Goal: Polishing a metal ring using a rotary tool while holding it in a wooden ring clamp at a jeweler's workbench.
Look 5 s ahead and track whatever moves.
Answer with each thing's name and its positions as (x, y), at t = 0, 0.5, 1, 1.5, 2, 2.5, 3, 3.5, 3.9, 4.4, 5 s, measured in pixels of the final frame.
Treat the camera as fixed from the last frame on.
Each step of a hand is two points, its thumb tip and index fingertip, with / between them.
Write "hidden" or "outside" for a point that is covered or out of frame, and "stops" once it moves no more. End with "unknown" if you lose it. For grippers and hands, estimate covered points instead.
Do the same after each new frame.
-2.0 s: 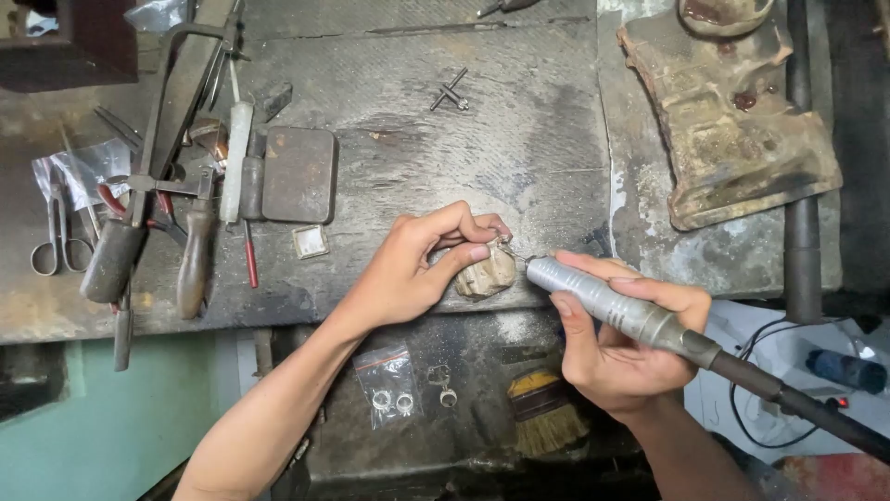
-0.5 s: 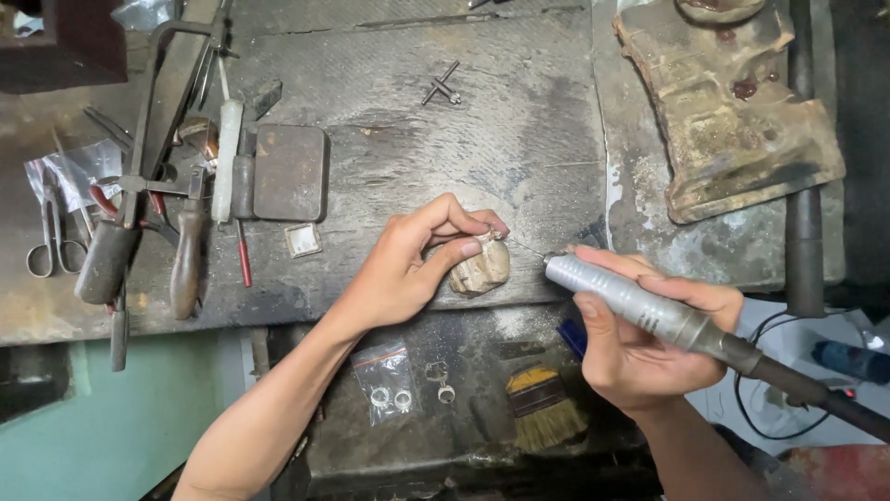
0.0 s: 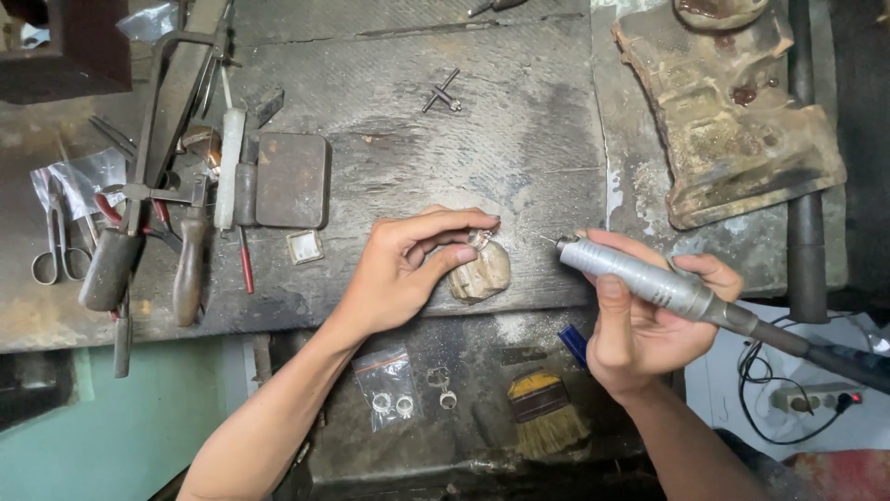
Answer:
silver ring: (481, 239) (475, 241) (473, 242) (462, 223) (456, 212) (460, 217) (465, 227) (466, 229) (466, 224) (483, 239) (489, 243)
silver rotary tool handpiece: (642, 280) (637, 266) (637, 266) (632, 263) (630, 262) (634, 259) (631, 259) (631, 258) (632, 259) (642, 273) (614, 299)
left hand: (474, 251)/(491, 224) (469, 253)/(482, 229) (469, 254)/(480, 235) (462, 240)/(465, 205) (447, 223)/(459, 196) (457, 232)/(462, 199) (464, 245)/(462, 193) (461, 241)/(462, 196) (461, 238)/(469, 211) (470, 248)/(486, 237) (475, 255)/(488, 247)
right hand: (606, 271)/(676, 271) (604, 261)/(664, 254) (603, 261)/(665, 252) (599, 257)/(660, 248) (598, 257)/(658, 247) (603, 255)/(663, 246) (601, 254)/(663, 243) (600, 254)/(659, 241) (599, 256)/(661, 241) (620, 275)/(674, 266) (583, 294)/(643, 294)

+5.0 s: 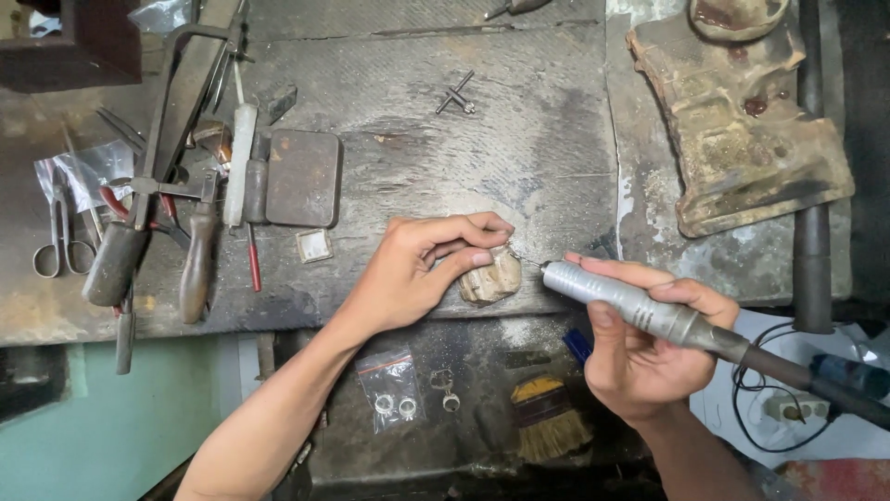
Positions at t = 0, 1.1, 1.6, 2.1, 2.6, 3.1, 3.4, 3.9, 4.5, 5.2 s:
silver rotary tool handpiece: (630, 303) (627, 301) (625, 297) (625, 295) (625, 293) (635, 305) (633, 310) (621, 313) (612, 310) (644, 317)
left hand: (488, 256)/(501, 249) (485, 253)/(486, 255) (487, 252)/(476, 263) stops
right hand: (598, 297)/(660, 299) (592, 295)/(654, 294) (574, 286)/(630, 273) (571, 284)/(629, 269) (567, 282)/(619, 264) (586, 290)/(647, 283) (588, 296)/(649, 295) (572, 297)/(632, 296) (554, 293)/(614, 286) (595, 302)/(663, 300)

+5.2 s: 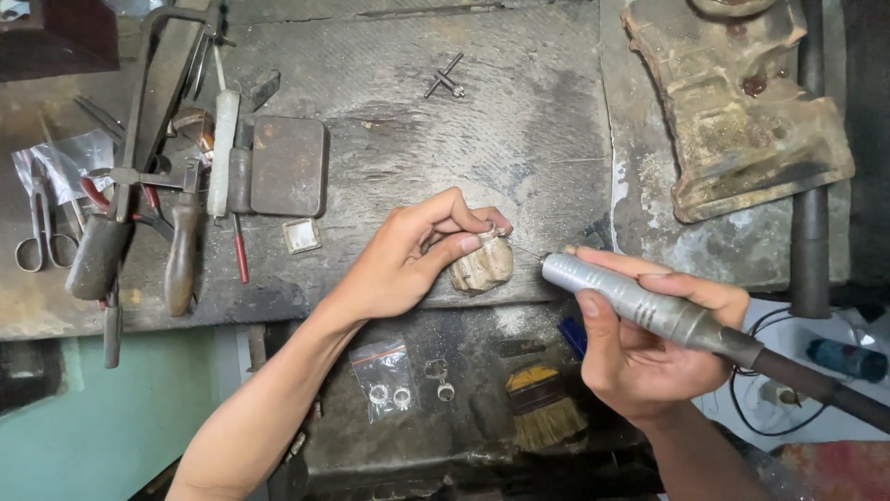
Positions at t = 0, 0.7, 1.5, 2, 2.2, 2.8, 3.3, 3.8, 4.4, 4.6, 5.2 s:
silver rotary tool handpiece: (636, 303) (614, 295) (606, 297) (634, 305) (624, 306) (605, 303) (607, 296) (607, 296) (607, 295) (613, 287) (650, 297)
right hand: (585, 289)/(654, 285) (562, 280)/(627, 274) (546, 280)/(611, 273) (600, 293)/(660, 298) (586, 298)/(648, 299) (548, 288)/(588, 272) (551, 280)/(590, 261) (546, 282)/(586, 262) (543, 281)/(580, 259) (548, 275)/(589, 253) (609, 295)/(672, 282)

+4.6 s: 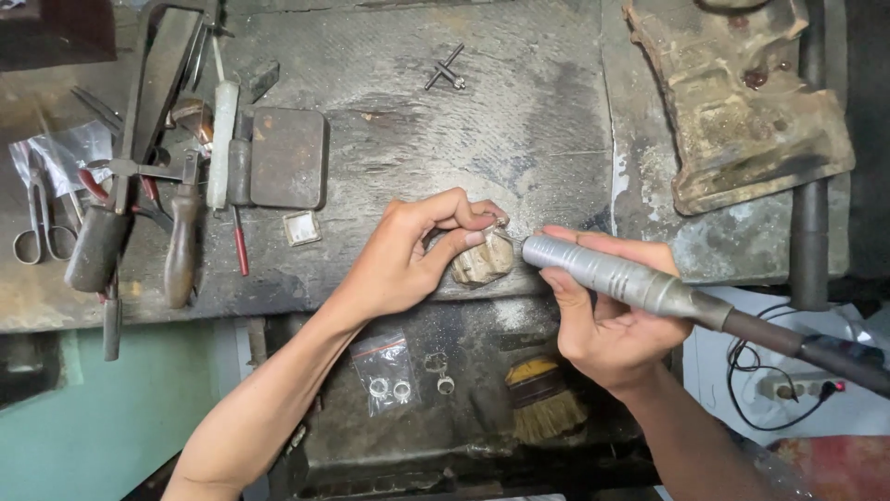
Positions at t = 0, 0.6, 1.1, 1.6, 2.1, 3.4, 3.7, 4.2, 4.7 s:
silver ring: (499, 224) (498, 225) (489, 221) (466, 209) (465, 210) (465, 210) (466, 210) (469, 210) (490, 223)
silver rotary tool handpiece: (613, 277) (651, 287) (651, 278) (654, 271) (646, 276) (605, 310) (610, 310) (652, 275) (639, 287)
white wax stick: (221, 145) (221, 145) (221, 145) (221, 145) (221, 145) (437, 255) (459, 256) (341, 152) (341, 152)
left hand: (479, 235)/(463, 240) (480, 231)/(479, 229) (478, 233)/(490, 206) (439, 221)/(454, 206) (358, 205)/(352, 169) (442, 358)/(436, 171) (457, 352)/(459, 169) (457, 217)/(478, 184) (480, 228)/(495, 212)
right hand: (548, 265)/(589, 243) (609, 285)/(672, 272) (621, 278)/(676, 271) (620, 273)/(680, 266) (612, 277)/(670, 270) (577, 321)/(628, 297) (582, 321)/(631, 297) (626, 273)/(685, 267) (606, 282)/(668, 278)

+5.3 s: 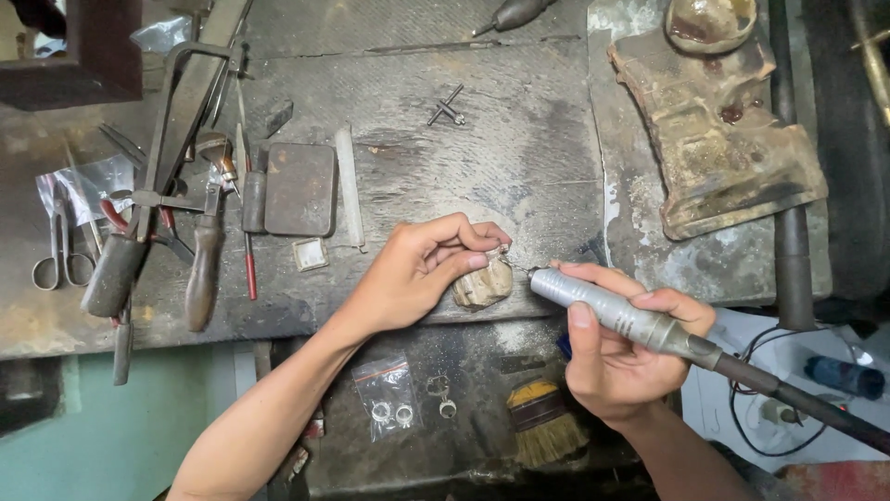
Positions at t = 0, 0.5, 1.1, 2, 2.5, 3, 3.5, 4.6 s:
silver ring: (499, 250) (500, 253) (499, 252) (501, 255) (496, 252) (476, 229) (475, 231) (497, 253)
silver rotary tool handpiece: (615, 313) (605, 319) (601, 316) (643, 331) (630, 327) (640, 323) (638, 323) (611, 318)
left hand: (485, 261)/(480, 265) (486, 261)/(479, 269) (486, 260)/(476, 270) (483, 259)/(477, 263) (484, 262)/(484, 257) (467, 235)/(479, 216) (464, 235)/(480, 216) (485, 264)/(482, 267)
right hand: (584, 309)/(642, 309) (548, 303)/(587, 286) (544, 301)/(580, 281) (603, 321)/(660, 314) (593, 318)/(651, 321) (604, 312)/(660, 314) (603, 314)/(655, 313) (572, 306)/(632, 308)

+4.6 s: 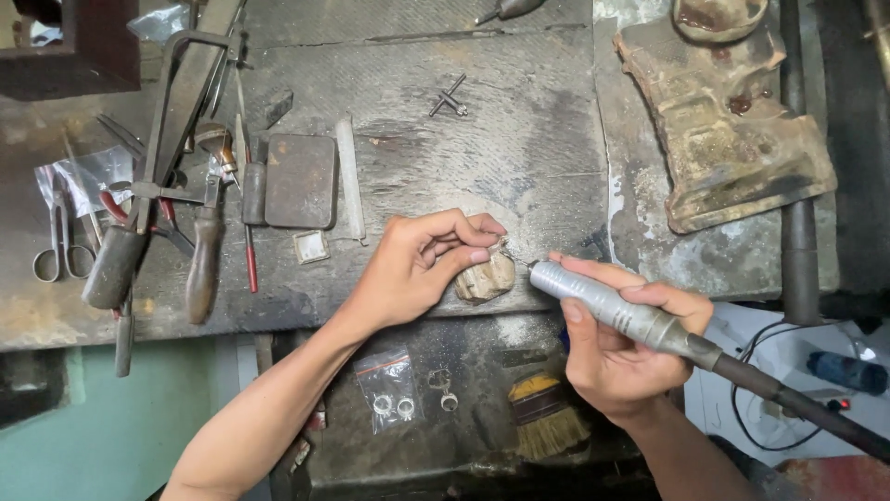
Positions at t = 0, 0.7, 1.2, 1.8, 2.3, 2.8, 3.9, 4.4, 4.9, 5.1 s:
silver rotary tool handpiece: (613, 309) (614, 304) (648, 309) (641, 307) (643, 306) (640, 301) (628, 300) (623, 307) stops
left hand: (486, 255)/(482, 258) (488, 255)/(482, 262) (483, 248)/(481, 250) (481, 250)/(481, 233) (478, 248)/(486, 228) (475, 244)/(465, 209) (482, 254)/(498, 239) (483, 256)/(490, 253) stops
right hand: (574, 296)/(634, 299) (555, 290)/(625, 289) (608, 303)/(672, 288) (606, 307)/(663, 293) (609, 303)/(670, 292) (607, 300)/(667, 287) (593, 294)/(652, 289) (588, 300)/(642, 303) (585, 300)/(641, 300) (582, 299)/(633, 291)

